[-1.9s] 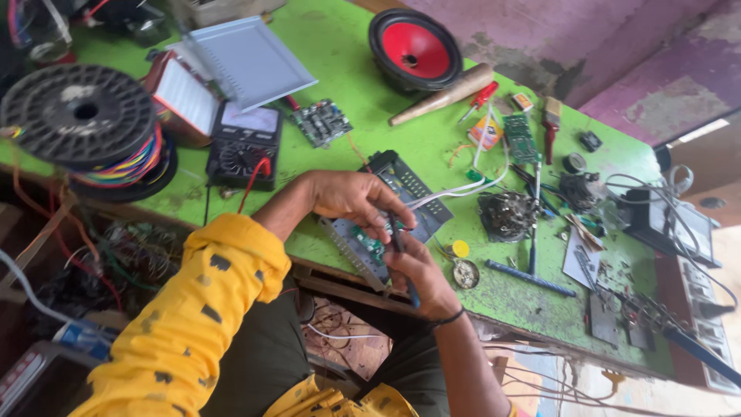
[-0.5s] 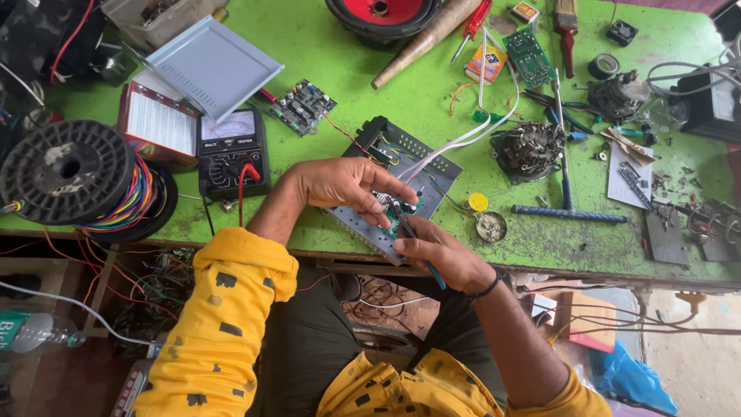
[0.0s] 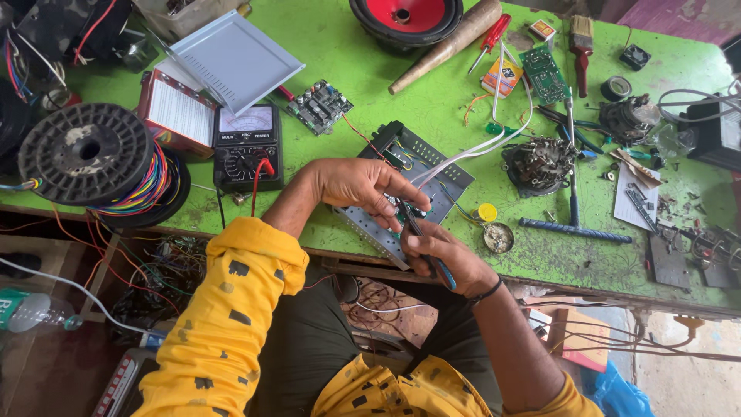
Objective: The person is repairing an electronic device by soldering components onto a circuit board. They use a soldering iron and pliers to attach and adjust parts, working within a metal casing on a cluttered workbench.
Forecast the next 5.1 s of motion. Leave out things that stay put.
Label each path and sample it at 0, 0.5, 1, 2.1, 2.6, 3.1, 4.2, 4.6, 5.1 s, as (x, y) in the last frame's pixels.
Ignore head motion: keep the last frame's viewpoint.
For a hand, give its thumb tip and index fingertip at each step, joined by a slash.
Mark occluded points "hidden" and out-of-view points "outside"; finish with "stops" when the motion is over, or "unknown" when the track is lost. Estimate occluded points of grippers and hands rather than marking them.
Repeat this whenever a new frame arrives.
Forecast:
wire stripper pliers with red and blue handles: (421, 241) (424, 240) (432, 247) (440, 224) (429, 210) (431, 240) (413, 242) (542, 242) (452, 230)
thin red wire: hidden hidden hidden (406, 220) (395, 219) (400, 217) (394, 216) (393, 213) (395, 210)
left hand: (391, 215)/(424, 203) (394, 215)/(428, 203) (395, 218)/(431, 203) (406, 225)/(407, 216) (395, 221)/(395, 221) (394, 220)/(391, 219) (392, 221)/(391, 221) (392, 212)/(389, 212) (389, 211)/(391, 208)
right hand: (411, 238)/(408, 245) (412, 240)/(411, 240) (421, 246)/(422, 254) (414, 233)/(417, 224) (404, 219)/(403, 223) (426, 254)/(437, 230) (411, 256)/(422, 251) (547, 243)/(535, 236) (448, 244)/(457, 232)

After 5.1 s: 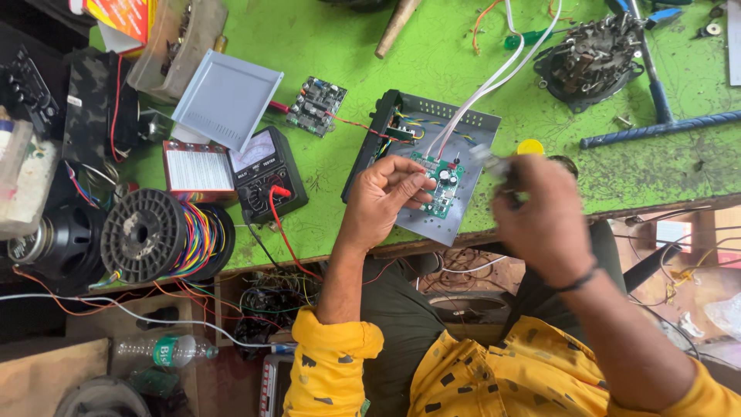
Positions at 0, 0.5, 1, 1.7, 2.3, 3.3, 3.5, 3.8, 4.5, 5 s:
wire stripper pliers with red and blue handles: (500, 174) (456, 194) (457, 196) (664, 153) (466, 225) stops
thin red wire: (426, 174) (420, 175) (423, 176) (428, 178) (437, 182) stops
left hand: (419, 177)/(422, 173) (421, 181)/(424, 178) (423, 183)/(424, 181) (427, 179)/(427, 178) (434, 191)/(434, 186) (438, 188)/(436, 185) (437, 190)/(436, 188) stops
right hand: (501, 192)/(508, 174) (455, 214)/(460, 180) (454, 211)/(464, 199) (700, 176)/(635, 148) (469, 266)/(447, 226) (465, 251)/(441, 215) (461, 248)/(440, 214) (457, 248)/(440, 220) (452, 243)/(440, 222) (453, 241)/(444, 230)

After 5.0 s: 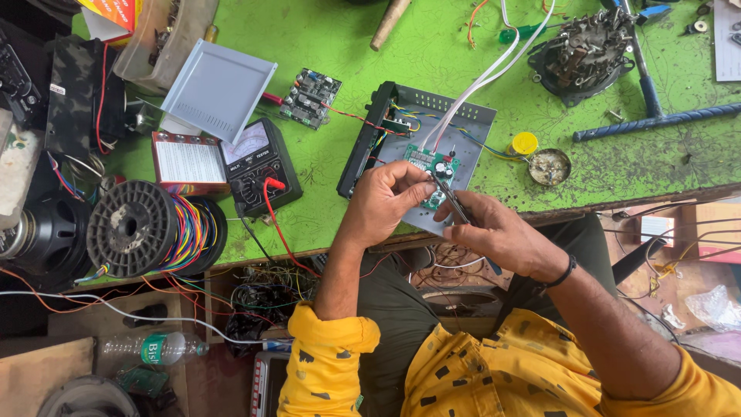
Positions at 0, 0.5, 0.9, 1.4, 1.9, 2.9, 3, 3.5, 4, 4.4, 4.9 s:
wire stripper pliers with red and blue handles: (462, 213) (641, 119) (666, 106) stops
small round metal flux tin: (549, 167) (549, 167) (549, 167) (568, 154) (431, 190) (431, 192) (439, 184) (433, 177) (431, 179) (432, 180) (586, 140)
thin red wire: (433, 180) (434, 182) (424, 175) (424, 178) (415, 177) (413, 176) (414, 174) (408, 177) (407, 176) stops
left hand: (432, 188)/(428, 186) (432, 190)/(430, 187) (419, 185)/(422, 174) (419, 189)/(419, 181) (409, 184)/(405, 185) (410, 184)/(403, 186) (410, 181)/(405, 185) (405, 180)/(400, 189) (403, 179)/(404, 185) (406, 180)/(403, 187) (401, 175)/(399, 177)
right hand: (447, 233)/(438, 223) (604, 143)/(637, 136) (564, 166)/(590, 134) (543, 176)/(581, 123) (425, 216)/(438, 169) (425, 219)/(437, 165) (431, 211)/(444, 157) (434, 204)/(434, 157) (432, 210)/(430, 161) (432, 210)/(430, 161) (567, 165)/(617, 125)

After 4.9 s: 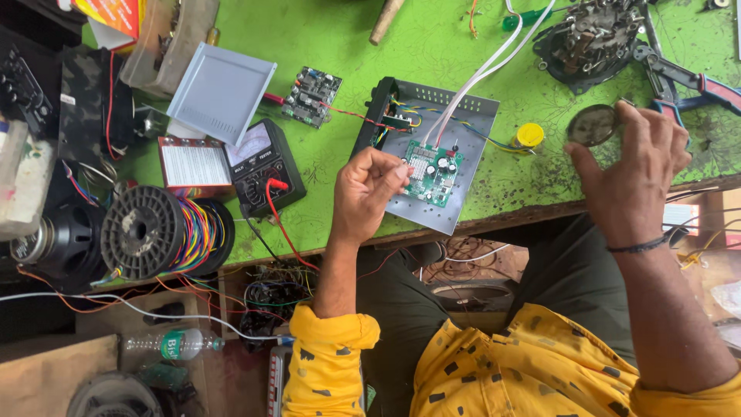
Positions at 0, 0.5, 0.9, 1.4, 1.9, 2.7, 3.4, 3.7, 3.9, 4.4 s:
green circuit board with white cable: (431, 174) (424, 177) (424, 169) (425, 162) (427, 162) (429, 164) (428, 147) (445, 120) (444, 120) (470, 133)
thin red wire: (408, 164) (391, 153) (379, 143) (377, 142) (376, 143) (376, 143) hidden hidden hidden hidden
left hand: (401, 169)/(398, 171) (386, 157)/(389, 158) (378, 152)/(379, 151) (376, 151)/(376, 149) (375, 151)/(376, 150) (376, 152)/(377, 151) (415, 202)/(413, 192) (417, 190)/(419, 180) (418, 183)/(418, 175) (410, 174)/(413, 165)
right hand: (574, 151)/(627, 107) (437, 208)/(430, 164) (443, 154)/(445, 150) (441, 136)/(451, 145) (441, 135)/(451, 145) (442, 137)/(449, 144) (452, 193)/(439, 161) (467, 175)/(445, 150) (580, 224)/(575, 213) outside

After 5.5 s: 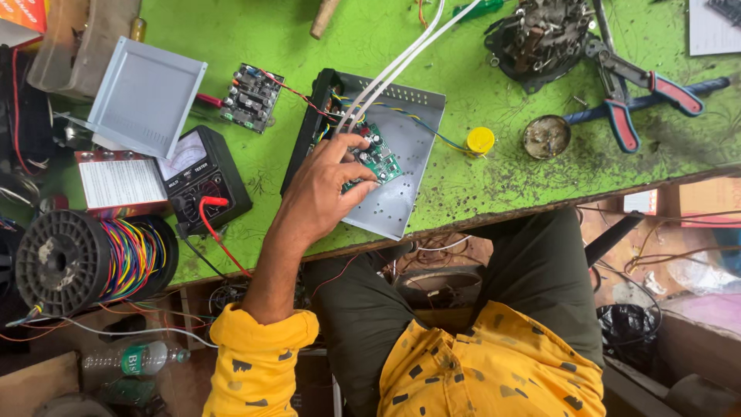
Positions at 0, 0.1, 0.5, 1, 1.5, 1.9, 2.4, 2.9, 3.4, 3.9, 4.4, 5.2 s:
blue-handled soldering iron: hidden (695, 227) (647, 239) (642, 244) (637, 241) (615, 237) (496, 233) (487, 224) (479, 222) (476, 221) (492, 227) (499, 228)

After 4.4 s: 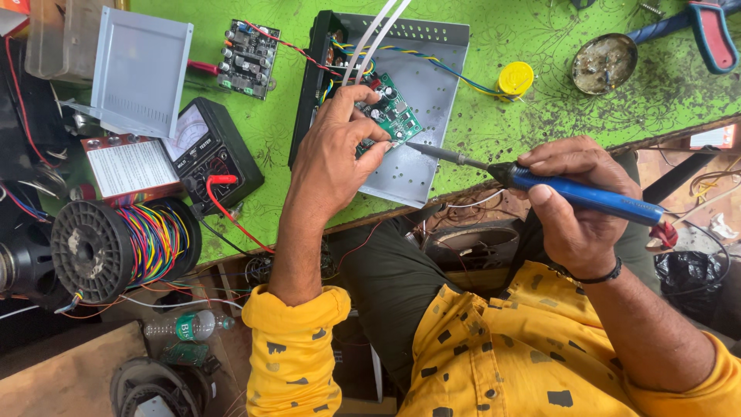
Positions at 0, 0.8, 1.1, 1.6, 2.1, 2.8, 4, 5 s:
blue-handled soldering iron: (535, 182) (544, 183) (543, 184) (523, 182) (515, 182) (513, 181) (523, 182) hidden
left hand: (385, 151)/(379, 143) (392, 150)/(389, 136) (389, 148)/(388, 139) (388, 147)/(383, 140) (389, 147)/(383, 139) (389, 148)/(383, 142) (388, 147)/(382, 142) (306, 182)/(303, 182)
right hand: (532, 185)/(537, 177) (545, 187)/(548, 176) (542, 187)/(546, 178) (516, 185)/(522, 174) (508, 181)/(512, 171) (506, 181)/(511, 171) (516, 184)/(523, 173) outside

